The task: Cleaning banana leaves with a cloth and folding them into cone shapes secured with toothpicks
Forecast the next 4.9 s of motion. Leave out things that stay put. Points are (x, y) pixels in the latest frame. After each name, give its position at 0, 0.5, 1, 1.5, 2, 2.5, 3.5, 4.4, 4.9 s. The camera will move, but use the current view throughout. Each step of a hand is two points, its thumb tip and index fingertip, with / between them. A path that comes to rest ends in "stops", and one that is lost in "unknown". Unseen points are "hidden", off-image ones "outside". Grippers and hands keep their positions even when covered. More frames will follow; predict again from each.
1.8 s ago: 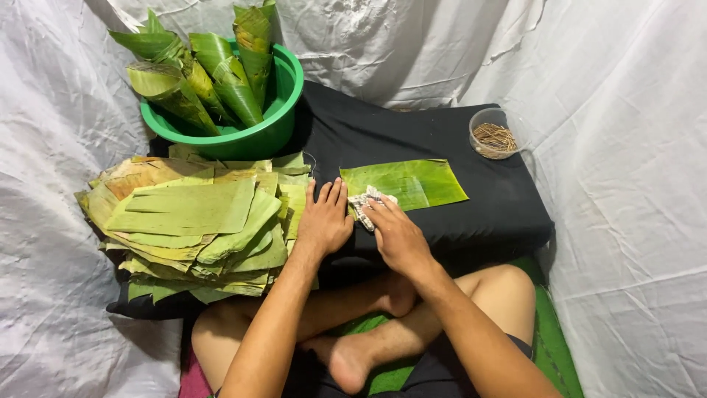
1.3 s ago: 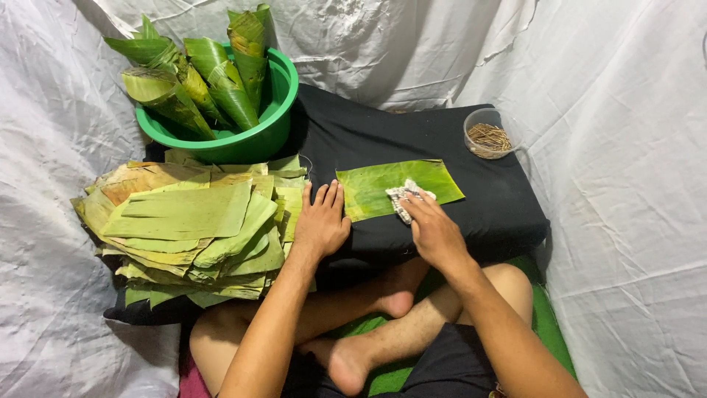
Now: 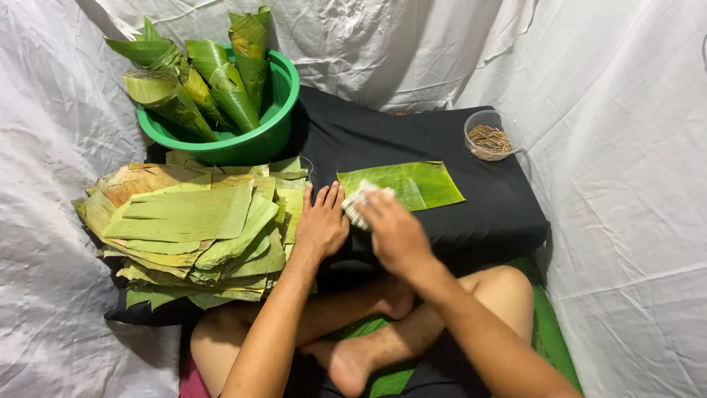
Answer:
green banana leaf piece: (402, 187) (402, 187) (402, 187) (402, 187) (402, 187) (403, 191) (388, 175) (364, 185) (380, 208)
white checkered cloth: (362, 203) (386, 210) (459, 200) (512, 166) (497, 177) (505, 197) stops
left hand: (344, 218)/(339, 191) (346, 218)/(340, 188) (348, 217)/(342, 188) (351, 217)/(346, 189) (353, 215)/(347, 188) (347, 184)/(344, 174) (345, 190)/(319, 182) (362, 207)/(362, 190) (370, 218)/(370, 206)
right hand: (380, 226)/(355, 203) (396, 232)/(378, 211) (466, 220)/(452, 199) (516, 192)/(508, 164) (484, 184)/(493, 167) (445, 176)/(444, 163) (430, 212)/(423, 203) (401, 220)/(400, 216) (405, 212)/(395, 208)

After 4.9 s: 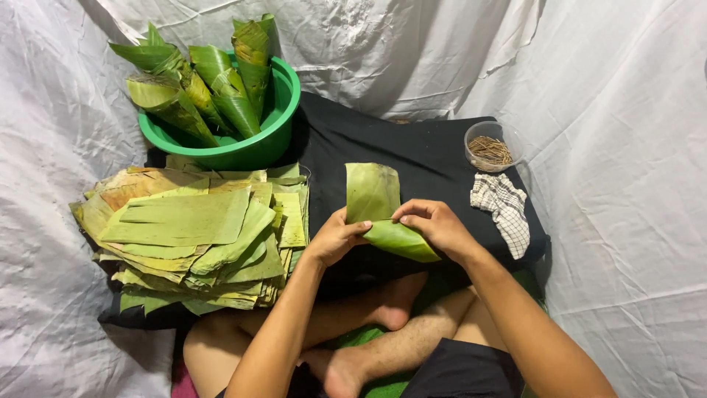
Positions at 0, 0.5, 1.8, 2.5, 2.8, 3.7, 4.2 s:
green banana leaf piece: (381, 216) (375, 203) (394, 214) (382, 202) (377, 192) (392, 179) (383, 187)
left hand: (371, 225)/(371, 213) (370, 237)/(370, 199) (374, 218)/(376, 210) (379, 225)/(371, 211) (367, 209)/(366, 197) (388, 203)/(371, 177) (390, 206)/(375, 185)
right hand: (406, 221)/(396, 216) (398, 225)/(393, 211) (418, 222)/(420, 223) (416, 197)/(417, 201) (403, 194)/(392, 187) (388, 181)/(399, 181) (386, 183)/(386, 183)

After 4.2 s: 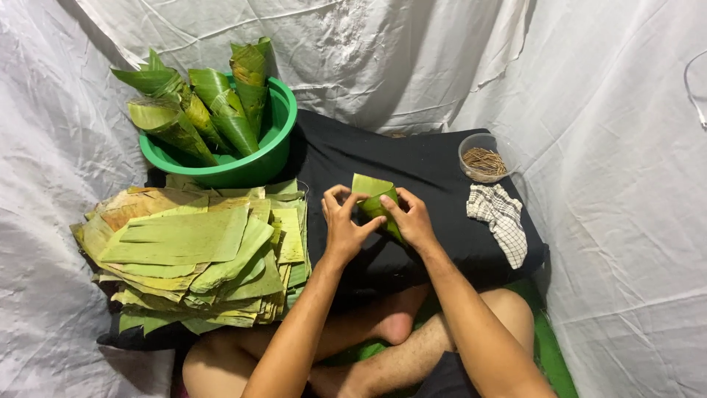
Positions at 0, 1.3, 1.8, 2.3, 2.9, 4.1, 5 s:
green banana leaf piece: (377, 201) (370, 204) (370, 206) (368, 216) (367, 204) (400, 195) (465, 141)
left hand: (385, 220)/(369, 199) (346, 193)/(355, 202) (347, 208)/(352, 201) (351, 203)/(356, 203) (379, 219)/(369, 203) (406, 203)/(398, 201) (469, 145)/(462, 140)
right hand: (380, 197)/(381, 197) (383, 207)/(382, 195) (391, 203)/(386, 194) (388, 208)/(383, 204) (388, 206)/(388, 198) (413, 203)/(415, 193) (522, 146)/(512, 146)

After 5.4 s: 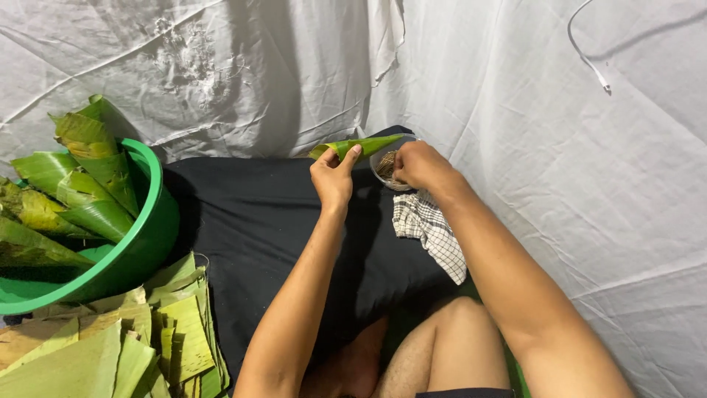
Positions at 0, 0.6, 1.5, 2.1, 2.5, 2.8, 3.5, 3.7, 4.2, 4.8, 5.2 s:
green banana leaf piece: (356, 147) (357, 149) (354, 151) (356, 152) (358, 153) (357, 156) (272, 247) (265, 273) (274, 282) stops
wooden toothpick: hidden hidden hidden (406, 151) (407, 153) (392, 148) (296, 244) (290, 270) (290, 271) (286, 281) (289, 281)
left hand: (358, 148)/(350, 146) (359, 150)/(349, 147) (357, 152)/(348, 150) (360, 151)/(353, 153) (363, 153)/(357, 158) (363, 156)/(357, 156) (274, 246)/(276, 253) (270, 271)/(272, 281) (277, 280)/(269, 298) (277, 277)/(270, 293) (281, 280)/(273, 291)
right hand: (397, 175)/(398, 174) (405, 164)/(405, 165) (397, 171)/(403, 173) (414, 152)/(411, 151) (419, 148)/(417, 140) (397, 153)/(398, 142) (302, 249)/(301, 238) (296, 273)/(295, 263) (296, 277)/(296, 269) (293, 284)/(291, 280) (295, 282)/(292, 281)

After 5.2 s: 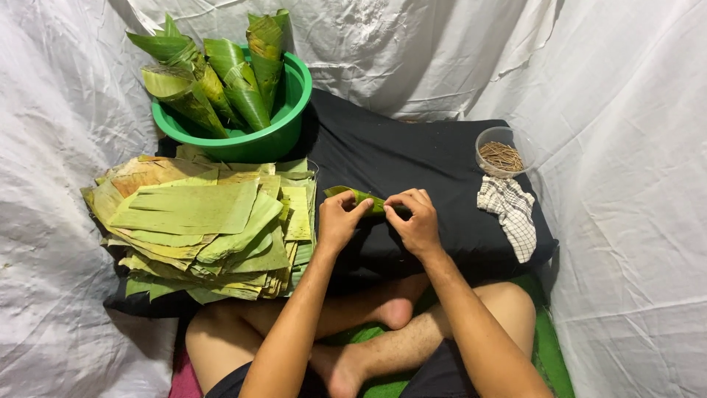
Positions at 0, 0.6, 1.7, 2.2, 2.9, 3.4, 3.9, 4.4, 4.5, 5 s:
green banana leaf piece: (368, 202) (368, 204) (373, 198) (372, 200) (371, 199) (374, 196) (382, 179) (381, 184) (382, 184) (380, 175)
left hand: (373, 203)/(363, 211) (376, 207)/(366, 212) (370, 201)/(364, 202) (375, 199)/(367, 202) (377, 200)/(370, 202) (378, 201)/(367, 187) (386, 197)/(360, 174) (385, 206)/(376, 189) (389, 211)/(379, 190) (391, 206)/(378, 188)
right hand: (385, 208)/(386, 205) (382, 211)/(382, 207) (390, 203)/(392, 201) (389, 205)/(388, 201) (385, 205)/(387, 202) (386, 204)/(386, 196) (391, 202)/(399, 184) (392, 194)/(391, 192) (395, 193)/(394, 192) (386, 202)/(392, 195)

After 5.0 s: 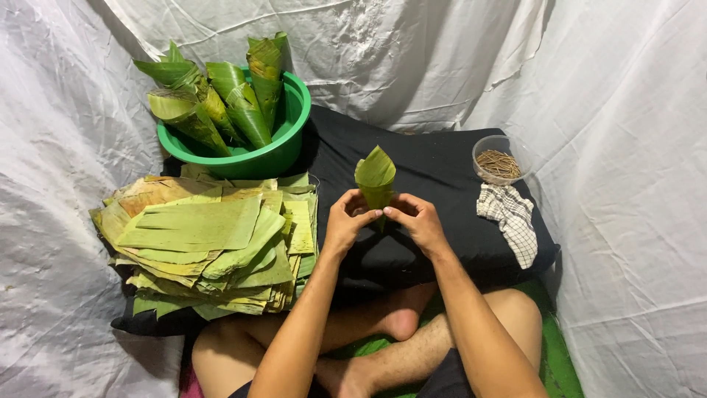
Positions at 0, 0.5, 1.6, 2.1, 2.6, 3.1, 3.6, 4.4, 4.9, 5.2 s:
green banana leaf piece: (376, 184) (383, 187) (381, 183) (378, 188) (380, 185) (386, 195) (382, 195) (384, 195) (379, 188) (378, 188)
left hand: (387, 213)/(374, 197) (385, 216)/(378, 196) (378, 207)/(365, 195) (384, 213)/(374, 195) (378, 208)/(371, 195) (382, 217)/(371, 190) (371, 200)/(380, 202) (370, 200)/(377, 201) (374, 203)/(368, 193) (379, 208)/(372, 196)
right hand: (383, 209)/(388, 203) (387, 210)/(388, 197) (381, 208)/(388, 199) (386, 209)/(388, 197) (391, 207)/(394, 197) (403, 198)/(406, 176) (401, 197)/(394, 204) (400, 195)/(394, 200) (392, 205)/(390, 205) (389, 208)/(389, 206)

